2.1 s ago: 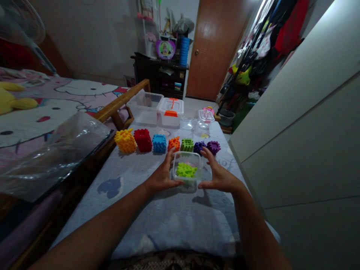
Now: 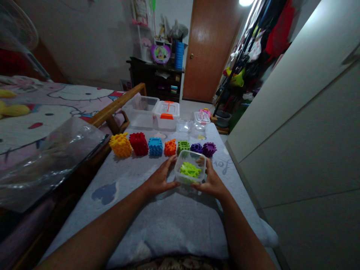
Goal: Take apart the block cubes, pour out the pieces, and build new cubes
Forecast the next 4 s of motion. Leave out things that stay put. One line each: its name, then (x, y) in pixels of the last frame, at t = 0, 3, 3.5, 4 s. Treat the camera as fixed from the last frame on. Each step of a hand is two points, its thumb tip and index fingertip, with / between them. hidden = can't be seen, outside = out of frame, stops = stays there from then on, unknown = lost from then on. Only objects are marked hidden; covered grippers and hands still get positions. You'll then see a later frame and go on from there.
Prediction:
lime green block pieces: (190, 170) hidden (217, 139) (217, 139)
clear square plastic tub: (190, 168) hidden (221, 137) (221, 138)
left hand: (181, 185)/(178, 155) (176, 182)/(181, 162) (177, 182)/(181, 165) (186, 173)/(192, 158)

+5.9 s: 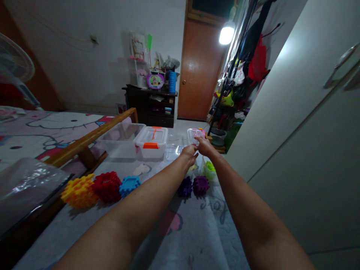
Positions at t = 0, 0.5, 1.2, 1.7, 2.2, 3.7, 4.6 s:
clear box with pink latches: (196, 142) (180, 167) (147, 252) (155, 244) (154, 244) (143, 235) (144, 239)
clear lid with handle: (196, 136) (181, 159) (140, 251) (149, 243) (148, 242) (193, 253) outside
right hand: (197, 147)/(193, 138) (194, 175)/(188, 172) (174, 232)/(168, 224) (179, 223)/(179, 216) unknown

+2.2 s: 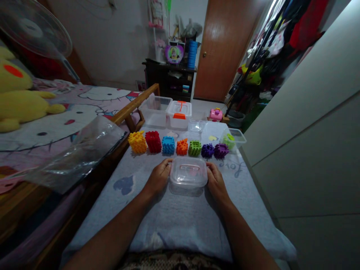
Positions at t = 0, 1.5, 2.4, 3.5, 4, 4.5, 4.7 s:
clear box with pink latches: (188, 177) (181, 171) (182, 173) (181, 172) (180, 173) (175, 175) (175, 175)
clear lid with handle: (188, 171) (218, 182) (211, 187) stops
purple block pieces: (221, 149) (221, 149) (221, 149) (219, 149) (200, 158) (180, 172) (180, 172)
left hand: (173, 165)/(177, 162) (175, 182)/(172, 152) (176, 186)/(174, 154) (175, 185)/(174, 154) (176, 187)/(174, 153) stops

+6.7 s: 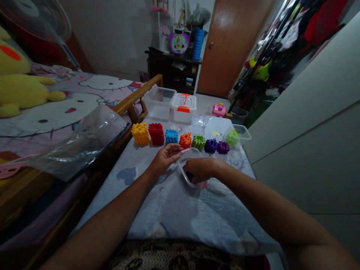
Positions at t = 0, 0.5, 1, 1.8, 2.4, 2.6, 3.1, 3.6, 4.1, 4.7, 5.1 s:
purple block pieces: (223, 148) (223, 148) (220, 148) (226, 149) (188, 167) (188, 167) (187, 166) stops
left hand: (182, 155)/(180, 148) (182, 155)/(184, 155) stops
right hand: (193, 180)/(189, 176) (223, 146)/(218, 136) (224, 153)/(216, 138) (228, 156)/(220, 141) (187, 161)/(183, 159) (185, 162)/(182, 159) (190, 168)/(182, 157) (188, 164)/(187, 163) (188, 165)/(185, 164) (187, 165)/(184, 162) (192, 172)/(189, 170)

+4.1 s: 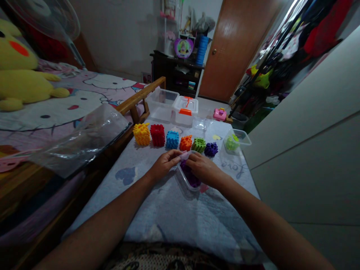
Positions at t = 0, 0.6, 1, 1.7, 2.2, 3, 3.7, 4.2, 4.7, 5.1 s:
clear lid with handle: (223, 183) (223, 183) (223, 183) (223, 183) (223, 183) (223, 183) (219, 183) (228, 170) (197, 170) (192, 167)
right hand: (188, 168)/(185, 167) (187, 168)/(184, 164) (192, 175)/(189, 173) (195, 177)/(190, 174) (190, 176)/(185, 172) (223, 172)/(220, 164) (223, 178)/(220, 178) (236, 168)/(231, 167) (209, 165)/(203, 164) (201, 164)/(198, 167)

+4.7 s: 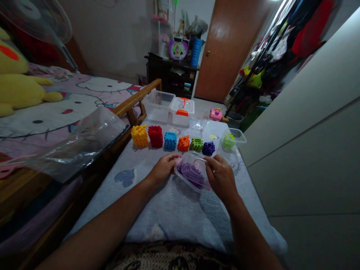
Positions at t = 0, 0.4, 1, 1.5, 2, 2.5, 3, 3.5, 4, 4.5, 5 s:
clear box with pink latches: (191, 175) (190, 172) (189, 172) (193, 174) (192, 173) (192, 172) (192, 172) (195, 170) (222, 164) (242, 161) (241, 160)
clear lid with handle: (195, 168) (190, 165) (190, 166) (194, 167) (194, 166) (194, 165) (194, 166) (197, 165) (226, 158) (247, 155) (246, 155)
purple block pieces: (195, 178) (195, 178) (195, 178) (195, 178) (195, 178) (195, 178) (195, 178) (206, 171) (232, 166) (249, 162) (248, 160)
purple block pieces: (187, 170) (187, 170) (187, 170) (187, 170) (187, 170) (187, 170) (187, 170) (190, 167) (217, 158) (238, 156) (238, 155)
left hand: (182, 160)/(182, 159) (180, 163)/(178, 160) (182, 161)/(179, 160) (181, 162)/(179, 170) (179, 162)/(179, 160) (176, 162)/(178, 157) (179, 160)/(179, 156) (181, 162)/(182, 156) (185, 169)/(186, 157) stops
right hand: (207, 163)/(201, 162) (199, 162)/(196, 165) (200, 164)/(196, 158) (205, 176)/(212, 164) (204, 177)/(213, 162) (203, 177)/(212, 160) (206, 174)/(213, 159) (210, 168)/(212, 168) (238, 170)/(239, 170) (252, 164)/(256, 169) (247, 162)/(252, 167)

